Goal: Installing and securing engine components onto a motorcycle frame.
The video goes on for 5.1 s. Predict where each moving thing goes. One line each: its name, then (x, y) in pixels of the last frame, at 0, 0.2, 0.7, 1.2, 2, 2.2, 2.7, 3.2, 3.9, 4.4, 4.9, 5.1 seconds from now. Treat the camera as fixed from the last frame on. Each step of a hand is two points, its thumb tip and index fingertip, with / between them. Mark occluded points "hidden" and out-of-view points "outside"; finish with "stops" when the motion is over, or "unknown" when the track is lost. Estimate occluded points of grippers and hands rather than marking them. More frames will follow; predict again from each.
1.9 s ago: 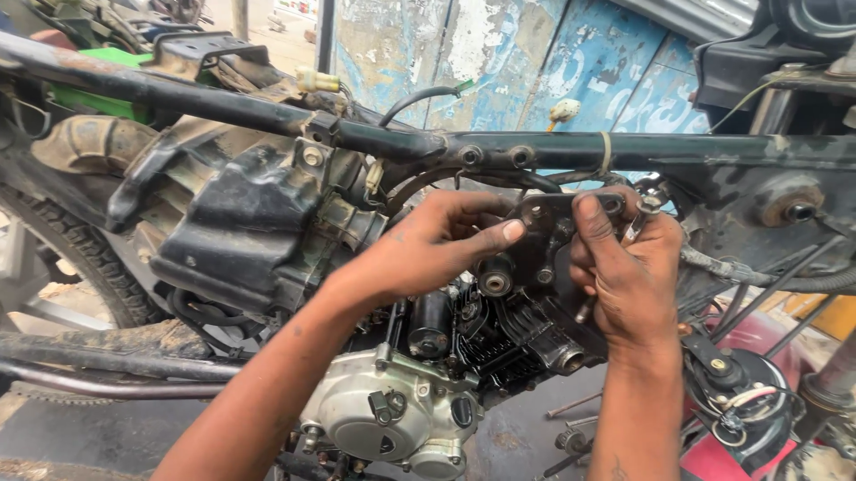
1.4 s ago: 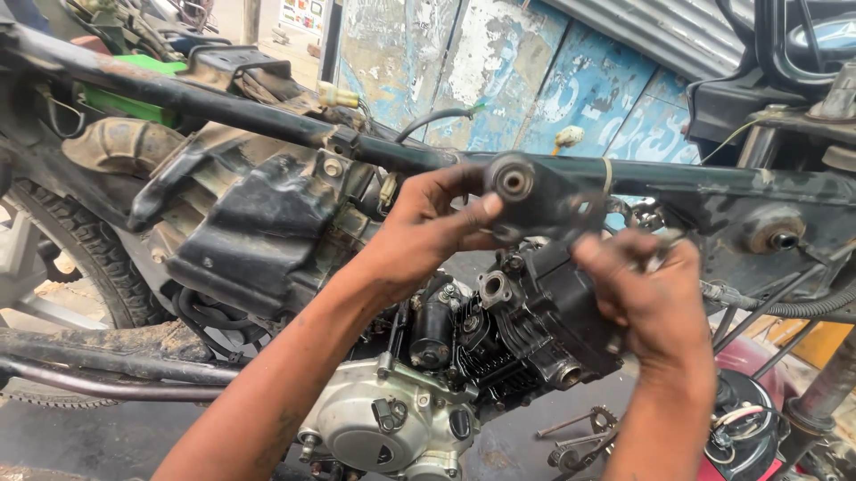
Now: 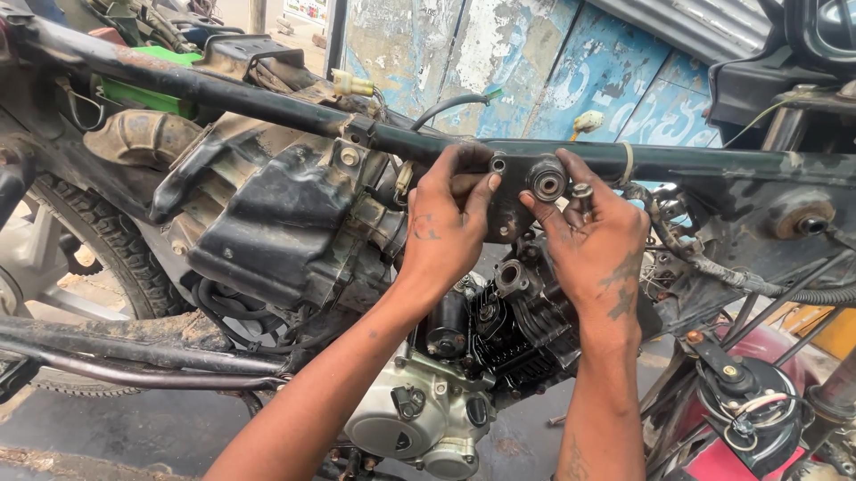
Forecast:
black triangular engine mounting bracket: (522, 191) (523, 192) (521, 192) (519, 185) (505, 186) (508, 189) (504, 191) (497, 193) (508, 189) (510, 189) (450, 327) (450, 327)
long steel bolt: (583, 200) (582, 196) (698, 204) (645, 234) (577, 213) (572, 216) (570, 220) (549, 216) (548, 209) (536, 200) (496, 315) (486, 345)
left hand: (492, 177)/(484, 160) (494, 176)/(489, 153) (490, 178)/(491, 146) (485, 175)/(481, 141) (486, 175)/(483, 143) (487, 176)/(484, 141) (486, 176)/(484, 144) (487, 174)/(485, 143) (490, 170)/(487, 137) (485, 165)/(480, 127) (487, 171)/(496, 136) (472, 248)/(505, 212)
right hand: (524, 197)/(561, 150) (523, 199)/(556, 154) (623, 188)/(642, 168) (691, 170)/(662, 196) (596, 222)/(601, 220) (571, 218)/(587, 222) (561, 238)/(572, 232) (532, 221)/(545, 213) (534, 225)/(559, 200) (512, 213)/(546, 192) (529, 219)/(545, 214) (505, 257)/(520, 249)

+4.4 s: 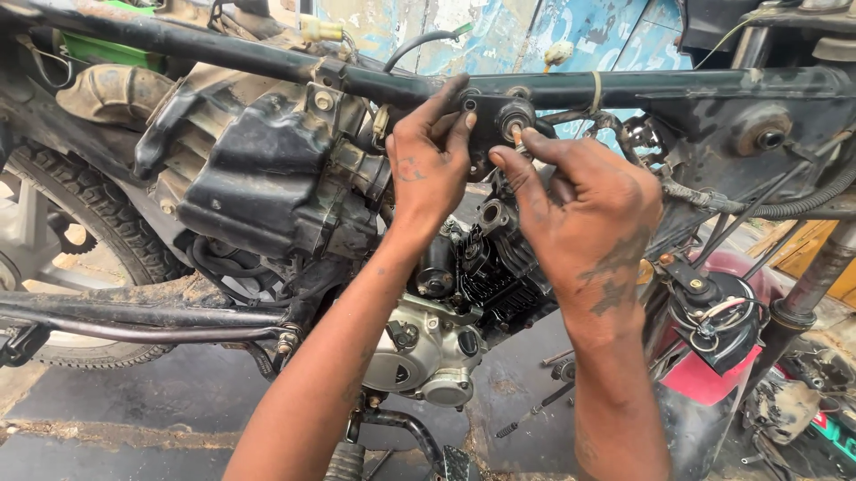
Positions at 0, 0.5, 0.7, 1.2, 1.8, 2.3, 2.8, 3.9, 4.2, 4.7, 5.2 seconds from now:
black triangular engine mounting bracket: (494, 130) (443, 270) (443, 270) (441, 284) (484, 292) (498, 228) (466, 206) (511, 152) (503, 156) (495, 145) (498, 140)
long steel bolt: (519, 139) (486, 261) (478, 293) (482, 302) (532, 264) (523, 176) (497, 143) (512, 130) (519, 116) (520, 108) (517, 109)
left hand: (467, 115)/(460, 76) (469, 121)/(476, 85) (459, 201)/(489, 163) (446, 238)/(472, 211) (454, 331)/(491, 263) (506, 209)/(519, 214) (456, 166)/(482, 175) (493, 104)/(505, 121) (489, 98)/(492, 109) (484, 124)/(469, 120) (479, 126)/(453, 110)
right hand: (496, 154)/(529, 131) (513, 166)/(528, 161) (492, 206)/(506, 198) (478, 324)/(467, 284) (522, 251)/(516, 256) (535, 135)/(504, 149) (514, 144)/(492, 138) (557, 113)/(547, 100) (494, 143)/(507, 106) (499, 122)/(522, 95) (511, 125)/(517, 96)

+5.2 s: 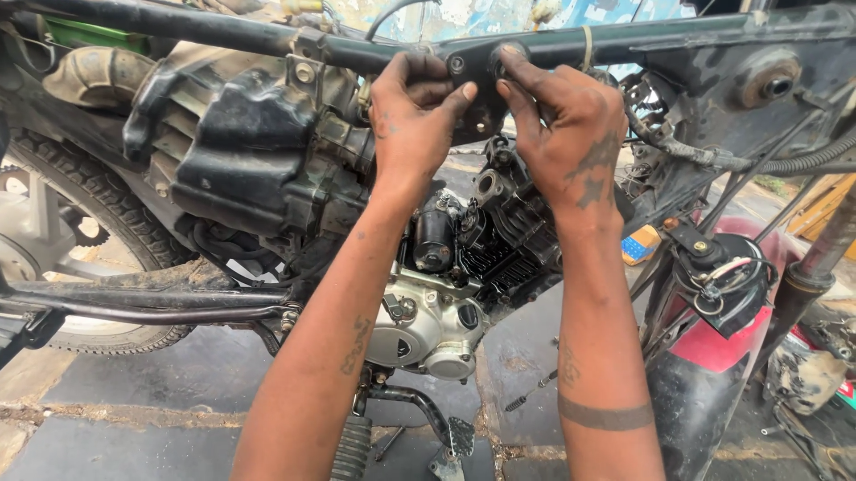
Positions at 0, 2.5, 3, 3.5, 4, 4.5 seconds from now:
long steel bolt: (506, 61) hidden (504, 77) stops
right hand: (502, 82)/(506, 49) (522, 412)/(516, 414) (527, 120)/(535, 89) (508, 114)/(520, 63) (537, 127)/(541, 113) (511, 121)/(535, 90)

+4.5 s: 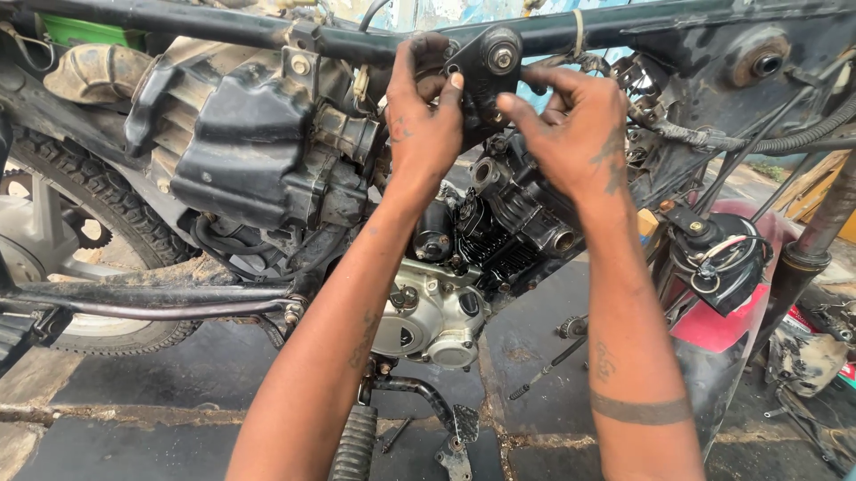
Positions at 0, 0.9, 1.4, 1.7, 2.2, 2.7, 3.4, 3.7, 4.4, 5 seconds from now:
black triangular engine mounting bracket: (484, 80) (480, 77) (508, 96) (487, 80) (467, 86) (497, 70) (498, 93) (493, 83) (495, 92) (493, 112)
long steel bolt: (502, 57) (505, 52) (689, 101) (616, 134) (554, 111) (575, 106) (501, 188) (525, 139) (535, 133) (581, 120)
left hand: (457, 78)/(438, 39) (476, 72)/(471, 31) (487, 84)/(476, 63) (468, 72)/(466, 37) (468, 68)/(490, 33) (470, 71)/(464, 30) (473, 104)/(483, 53) (473, 71)/(472, 34) (477, 82)/(467, 39) (459, 81)/(438, 85)
right hand: (506, 103)/(528, 71) (492, 72)/(514, 29) outside/(814, 13) (688, 21)/(656, 63) (478, 136)/(489, 102) (518, 105)/(517, 113) (502, 149)/(515, 129) (495, 130)/(528, 89) (506, 129)/(532, 120) (512, 124)/(544, 105)

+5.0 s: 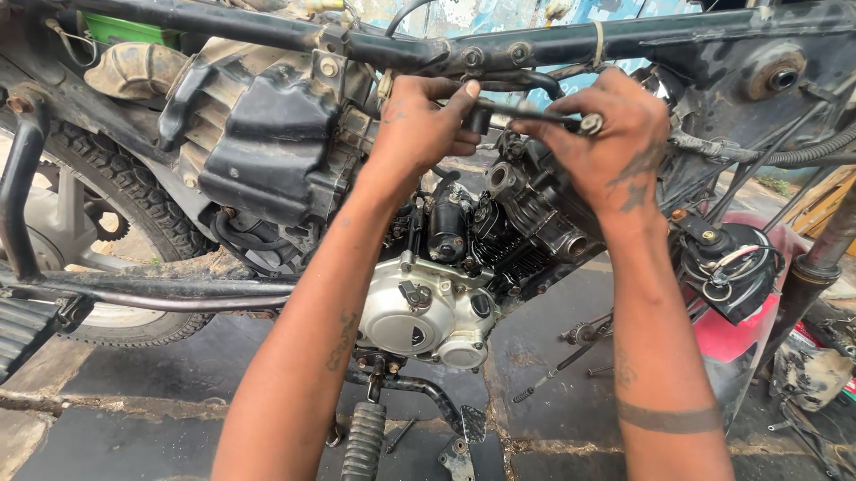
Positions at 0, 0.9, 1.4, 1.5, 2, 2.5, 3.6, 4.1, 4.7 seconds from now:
black triangular engine mounting bracket: (506, 115) (483, 91) (492, 93) (498, 96) (496, 101) (511, 106) (466, 169) (493, 195) (506, 134)
long steel bolt: (590, 124) (583, 105) (570, 112) (557, 118) (569, 113) (583, 102) (580, 120) (547, 239) (570, 116)
left hand: (474, 85)/(454, 89) (471, 103)/(474, 97) (464, 98)/(452, 86) (470, 98)/(460, 85) (484, 110)/(482, 113) (485, 100)/(480, 99) (493, 122)/(490, 133) (486, 155)/(497, 145) (506, 150)/(500, 174)
right hand: (523, 127)/(555, 109) (543, 99)/(551, 85) (530, 106)/(539, 94) (521, 108)/(531, 98) (528, 108)/(546, 100) (544, 91)/(552, 92) (527, 121)/(541, 105) (509, 220)/(506, 178) (532, 109)/(530, 107)

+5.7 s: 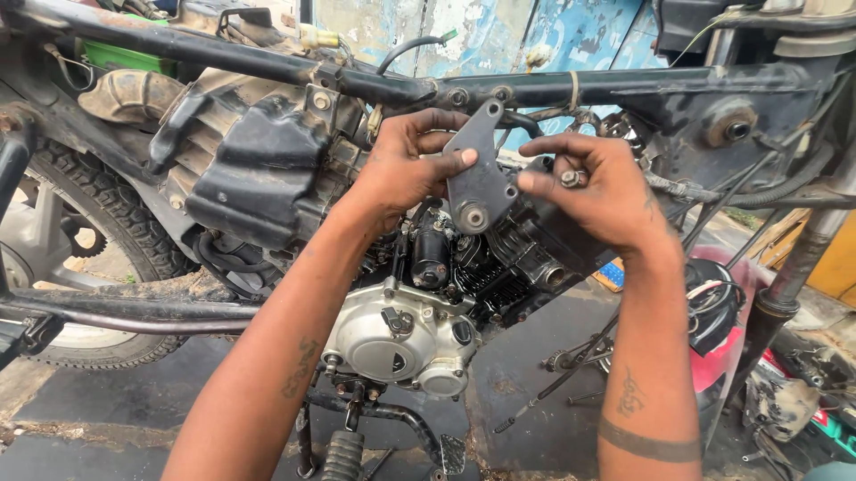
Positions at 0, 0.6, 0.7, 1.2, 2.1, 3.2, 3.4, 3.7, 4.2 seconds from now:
black triangular engine mounting bracket: (477, 171) (486, 126) (485, 131) (482, 140) stops
long steel bolt: (570, 178) (519, 158) (526, 159) (536, 216) (533, 151) (611, 195) (609, 197) (613, 196) (644, 196)
left hand: (471, 154)/(470, 125) (468, 150)/(451, 116) (471, 162)/(445, 126) (458, 166)/(460, 121) (446, 126)/(450, 119) (465, 141)/(451, 85) (473, 140)/(454, 86) stops
right hand: (519, 194)/(520, 158) (486, 142)/(481, 153) (491, 139)/(483, 147) (590, 95)/(501, 133) (487, 134)/(481, 145) (629, 83)/(615, 112) (628, 86)/(613, 111) (623, 88)/(609, 115) (608, 128)/(607, 154)

